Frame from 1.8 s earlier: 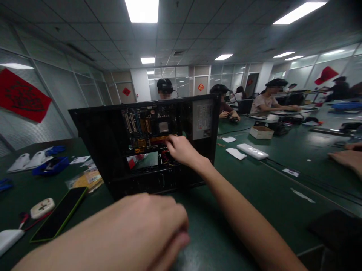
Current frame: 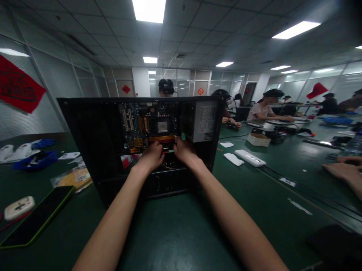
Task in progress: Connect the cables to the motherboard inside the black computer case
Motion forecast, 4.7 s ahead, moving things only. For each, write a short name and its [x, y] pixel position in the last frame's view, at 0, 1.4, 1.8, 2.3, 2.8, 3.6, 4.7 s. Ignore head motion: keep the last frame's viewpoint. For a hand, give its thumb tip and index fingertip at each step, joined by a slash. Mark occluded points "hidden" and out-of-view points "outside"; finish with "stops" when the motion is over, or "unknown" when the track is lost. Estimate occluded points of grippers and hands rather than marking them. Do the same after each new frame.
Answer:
thin RAM memory stick: [167, 142] [164, 149] [165, 150] [167, 151] [164, 158] [164, 145] [163, 149]
left hand: [164, 155]/[163, 153] [161, 154]/[161, 157] [164, 156]/[164, 158] [166, 160]/[167, 161] [162, 158]/[166, 159] [159, 147]/[161, 144] [157, 153]/[159, 155]
right hand: [175, 145]/[176, 142] [179, 172]/[178, 170] [177, 173]/[175, 174] [176, 173]/[178, 174] [165, 170]/[166, 170] [168, 148]/[168, 152] [169, 152]/[168, 156]

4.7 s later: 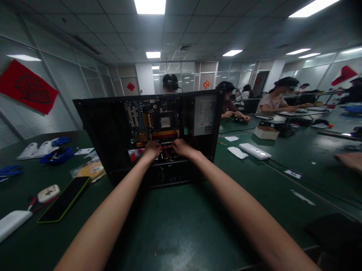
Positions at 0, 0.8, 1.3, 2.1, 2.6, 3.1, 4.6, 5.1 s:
thin RAM memory stick: [166, 143] [167, 143] [167, 143] [168, 143] [171, 137] [164, 135] stops
left hand: [161, 147]/[163, 149] [161, 147]/[163, 148] [160, 146]/[162, 148] [160, 146]/[161, 147] [169, 146]/[166, 147] [148, 136]/[148, 139] [150, 137]/[151, 145] [151, 138]/[151, 142]
right hand: [172, 146]/[171, 149] [173, 146]/[172, 149] [173, 145]/[172, 148] [173, 144]/[173, 148] [179, 132]/[178, 134] [179, 134]/[178, 136] stops

